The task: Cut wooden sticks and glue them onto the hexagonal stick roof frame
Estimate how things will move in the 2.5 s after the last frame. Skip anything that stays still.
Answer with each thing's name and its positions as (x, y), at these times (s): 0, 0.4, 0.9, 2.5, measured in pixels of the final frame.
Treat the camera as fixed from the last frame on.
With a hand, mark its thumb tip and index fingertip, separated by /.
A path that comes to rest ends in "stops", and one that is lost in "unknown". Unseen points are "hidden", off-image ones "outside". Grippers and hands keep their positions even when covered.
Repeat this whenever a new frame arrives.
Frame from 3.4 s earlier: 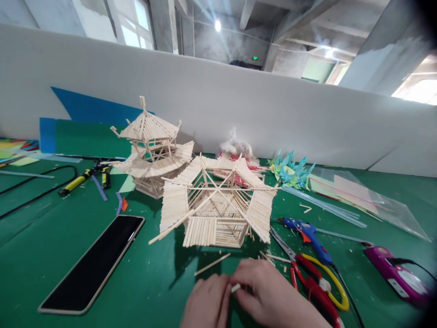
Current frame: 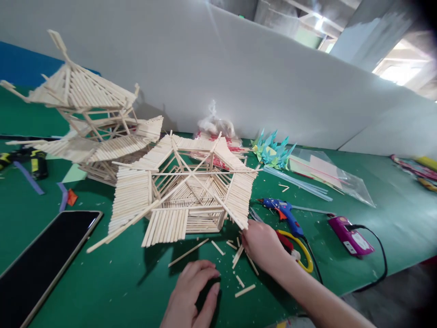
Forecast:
short wooden stick: hidden hidden (228, 260) (188, 234)
left hand: (219, 284)/(224, 278) (217, 287)/(222, 284) (231, 270)/(235, 294) (189, 255)/(190, 263)
right hand: (246, 233)/(241, 234) (253, 228)/(248, 228) (229, 237)/(229, 244) (187, 233)/(195, 247)

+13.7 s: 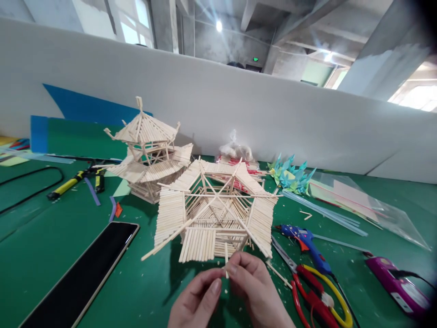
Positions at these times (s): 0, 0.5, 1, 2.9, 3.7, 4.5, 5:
short wooden stick: (226, 260) (217, 246) stops
right hand: (226, 265)/(230, 281) (218, 250)/(221, 262) (218, 248)/(221, 260) (229, 254)/(227, 266) (219, 264)/(213, 240) (297, 277)/(293, 272) (282, 298)/(275, 291)

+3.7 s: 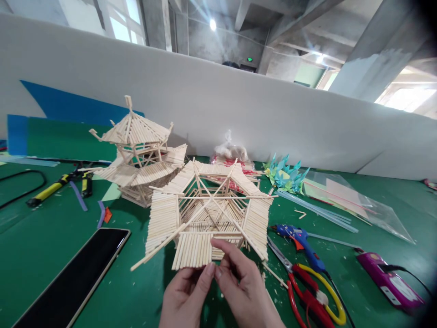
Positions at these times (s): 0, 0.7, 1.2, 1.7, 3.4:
short wooden stick: hidden (259, 286) (259, 286) (257, 316) (217, 250)
left hand: (217, 264)/(214, 259) (225, 308)/(217, 301) unknown
right hand: (214, 270)/(207, 245) (293, 278)/(289, 273) (278, 300)/(272, 293) (259, 298)/(255, 300) (218, 259)/(223, 271)

